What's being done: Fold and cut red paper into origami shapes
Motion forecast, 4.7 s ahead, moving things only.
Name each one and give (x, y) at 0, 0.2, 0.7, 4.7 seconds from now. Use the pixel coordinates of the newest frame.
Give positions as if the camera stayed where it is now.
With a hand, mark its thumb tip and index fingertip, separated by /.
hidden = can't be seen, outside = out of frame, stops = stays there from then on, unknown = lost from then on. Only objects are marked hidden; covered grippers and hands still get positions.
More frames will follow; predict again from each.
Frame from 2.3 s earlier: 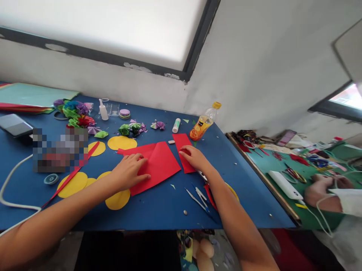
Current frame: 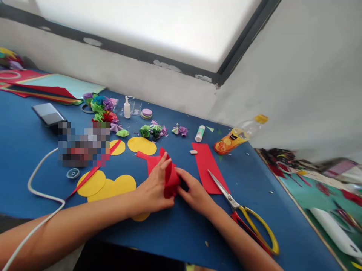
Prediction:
small creased red paper square: (169, 175) (172, 183) (166, 161) hidden
left hand: (172, 198)/(175, 163) (170, 198)/(178, 169) (169, 168)/(166, 168) (91, 77)/(91, 85)
right hand: (175, 186)/(169, 169) (176, 184)/(170, 187) (188, 169)/(174, 163) unknown

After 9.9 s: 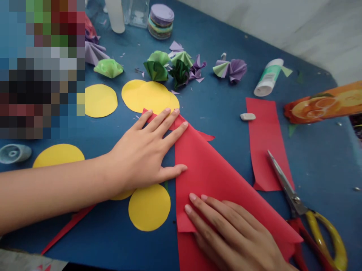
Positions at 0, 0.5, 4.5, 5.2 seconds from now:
large red paper sheet: (219, 183) (217, 184) (184, 146) (205, 222)

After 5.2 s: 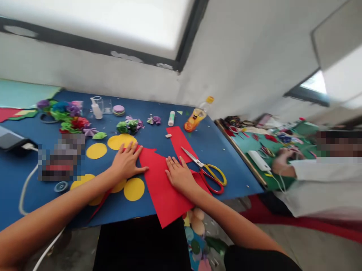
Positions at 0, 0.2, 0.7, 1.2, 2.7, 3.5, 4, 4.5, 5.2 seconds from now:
large red paper sheet: (165, 188) (165, 186) (168, 187) (169, 184) (162, 197) (159, 191) (155, 179) (140, 195) (160, 179)
left hand: (148, 167)/(141, 146) (147, 168)/(141, 146) (147, 167)/(140, 147) (139, 151)/(135, 149) (117, 174)/(122, 165) (108, 175)/(101, 173) (102, 162)/(98, 163) unknown
right hand: (165, 168)/(165, 158) (176, 174)/(176, 164) (193, 181)/(194, 174) (174, 166)/(173, 157) (137, 174)/(136, 166) (174, 166)/(176, 164) (162, 162)/(160, 160) (166, 180)/(152, 184) (168, 161)/(161, 156)

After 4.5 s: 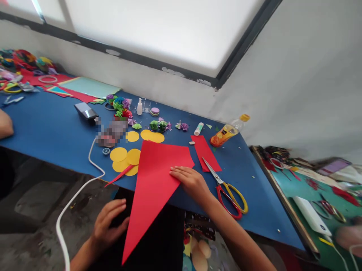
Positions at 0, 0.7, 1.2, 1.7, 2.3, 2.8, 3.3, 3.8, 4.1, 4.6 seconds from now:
large red paper sheet: (156, 179) (177, 170) (151, 194) (155, 158) (159, 162) (161, 165) (159, 163) stops
right hand: (181, 176)/(167, 174) (187, 157)/(182, 153) (183, 182)/(175, 181) (183, 173)/(184, 179) (183, 181)/(187, 186) (182, 184)/(186, 190) (181, 183)/(187, 188) (181, 183)/(188, 189) (181, 183)/(188, 188) (180, 182)/(182, 183)

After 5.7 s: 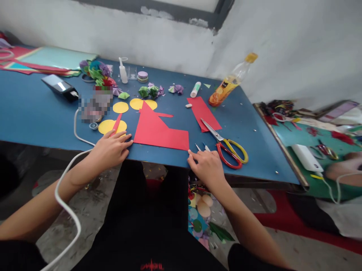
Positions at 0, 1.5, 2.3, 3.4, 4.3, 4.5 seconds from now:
large red paper sheet: (156, 131) (158, 128) (156, 131) (161, 143) (157, 149) (155, 149)
left hand: (127, 148)/(133, 143) (150, 147)/(153, 147) (129, 141)/(138, 145) (192, 147)/(190, 146) (163, 128)/(167, 123) (162, 127)/(167, 122)
right hand: (191, 153)/(189, 154) (171, 151)/(173, 151) (192, 154)/(189, 155) (204, 145)/(201, 132) (178, 123)/(181, 130) (178, 125)/(180, 131)

